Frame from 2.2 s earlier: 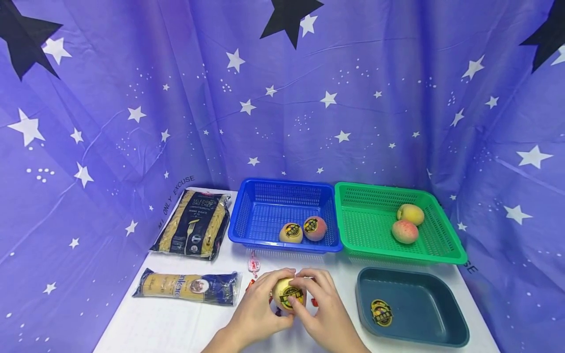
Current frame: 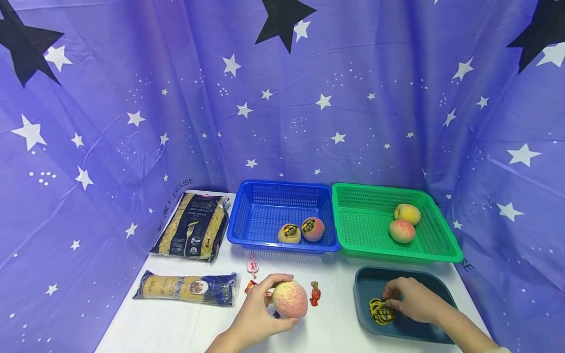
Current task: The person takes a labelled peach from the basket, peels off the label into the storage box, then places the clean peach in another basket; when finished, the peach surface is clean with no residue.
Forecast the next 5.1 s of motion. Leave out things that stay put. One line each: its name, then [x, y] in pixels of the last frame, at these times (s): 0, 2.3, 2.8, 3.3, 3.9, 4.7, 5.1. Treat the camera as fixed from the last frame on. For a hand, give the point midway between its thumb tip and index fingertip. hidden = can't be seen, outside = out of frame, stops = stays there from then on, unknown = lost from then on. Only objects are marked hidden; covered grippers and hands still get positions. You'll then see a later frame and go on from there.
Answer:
pink and cream peach: [290, 300] [368, 229] [371, 230] [369, 222] [354, 213] stops
left hand: [309, 299] [387, 227] [393, 222] [397, 231] [369, 216] [320, 222] [310, 225]

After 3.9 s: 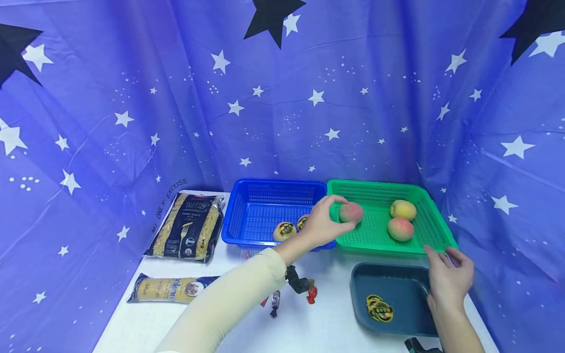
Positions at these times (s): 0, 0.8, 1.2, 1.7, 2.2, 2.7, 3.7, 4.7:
yellow peach with red blush: [284, 232] [284, 232] [284, 232] [284, 233] [284, 231] [284, 222] [279, 265] [277, 284]
black and yellow label: [286, 229] [286, 229] [286, 229] [282, 231] [286, 226] [287, 213] [272, 257] [283, 286]
left hand: [364, 212] [315, 220] [305, 223] [305, 230] [305, 225] [306, 217] [296, 254] [297, 284]
right hand: [450, 245] [364, 250] [347, 252] [340, 246] [339, 243] [339, 243] [339, 242] [309, 273]

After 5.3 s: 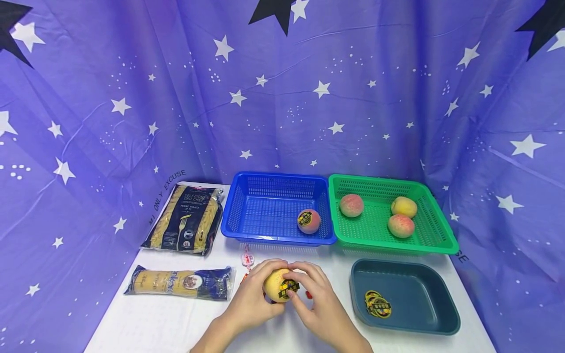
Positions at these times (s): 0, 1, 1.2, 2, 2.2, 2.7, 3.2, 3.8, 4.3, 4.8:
yellow peach with red blush: [280, 284] [280, 286] [280, 287] [278, 291] [280, 292] [281, 297] [288, 304] [301, 312] [342, 290] [365, 237]
black and yellow label: [288, 288] [301, 298] [322, 295] [378, 304] [378, 305] stops
left hand: [299, 285] [299, 287] [298, 288] [298, 291] [299, 293] [301, 297] [307, 306] [321, 314] [359, 288] [381, 235]
right hand: [298, 285] [319, 295] [338, 291] [386, 295] [388, 298] [389, 285] [444, 234] [460, 241] [449, 240] [451, 240]

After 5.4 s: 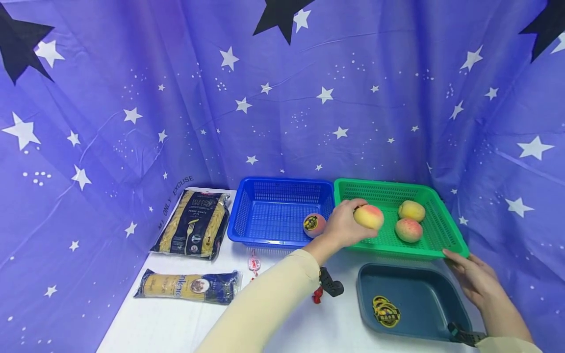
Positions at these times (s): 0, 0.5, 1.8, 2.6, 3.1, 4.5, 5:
yellow peach with red blush: [368, 218] [390, 236] stops
pink peach: [314, 226] [314, 226] [314, 226] [316, 225] [315, 224] [307, 244] [294, 270]
black and yellow label: [310, 223] [310, 223] [310, 223] [309, 225] [309, 224] [302, 246] [295, 275]
left hand: [385, 219] [378, 219] [329, 218] [330, 220] [330, 219] [322, 241] [312, 270]
right hand: [458, 247] [458, 244] [377, 260] [347, 244] [343, 240] stops

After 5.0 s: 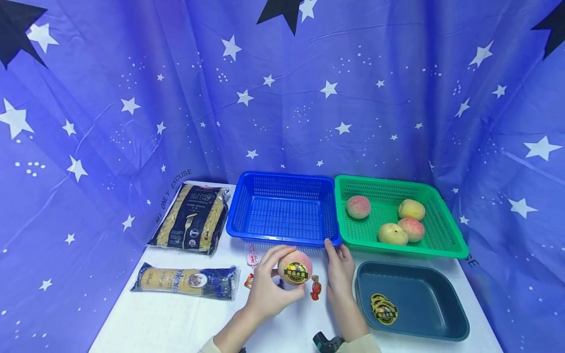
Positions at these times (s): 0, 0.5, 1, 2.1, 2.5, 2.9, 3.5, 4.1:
pink peach: [295, 268] [291, 271] [293, 275] [290, 277] [292, 277] [294, 279] [298, 281] hidden
black and yellow label: [296, 273] [294, 277] [298, 282] [358, 283] [382, 299] [380, 307] [383, 314] [383, 314]
left hand: [312, 267] [309, 272] [314, 276] [308, 277] [310, 277] [312, 278] [316, 281] unknown
right hand: [343, 238] [324, 262] [307, 280] [368, 280] [388, 295] [392, 304] [411, 264] unknown

